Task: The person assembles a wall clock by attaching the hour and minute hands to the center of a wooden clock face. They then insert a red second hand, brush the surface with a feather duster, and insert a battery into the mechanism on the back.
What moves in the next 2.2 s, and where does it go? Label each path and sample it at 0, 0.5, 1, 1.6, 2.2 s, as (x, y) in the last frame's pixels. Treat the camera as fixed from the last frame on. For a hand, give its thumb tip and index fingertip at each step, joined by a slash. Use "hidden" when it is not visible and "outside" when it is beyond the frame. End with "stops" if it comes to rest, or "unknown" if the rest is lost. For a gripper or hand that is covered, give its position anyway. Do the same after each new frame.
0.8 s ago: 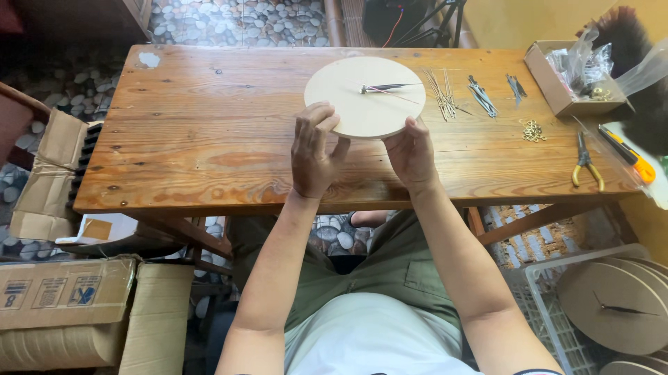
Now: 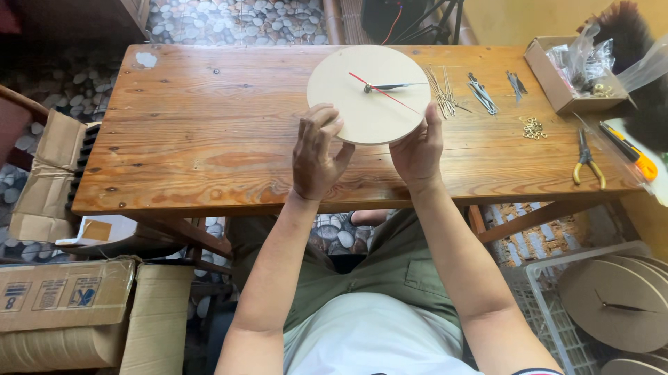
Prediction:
round wooden wall clock: (368, 94) (369, 93) (366, 96) (366, 97) (358, 79)
left hand: (352, 139)/(344, 130) (291, 119)/(307, 110) (308, 120)/(309, 118) (308, 120)/(309, 119) (310, 119)/(307, 106)
right hand: (440, 109)/(405, 91) (436, 106)/(405, 92) (434, 105)/(401, 93) (434, 105)/(400, 92) (424, 93)/(402, 85)

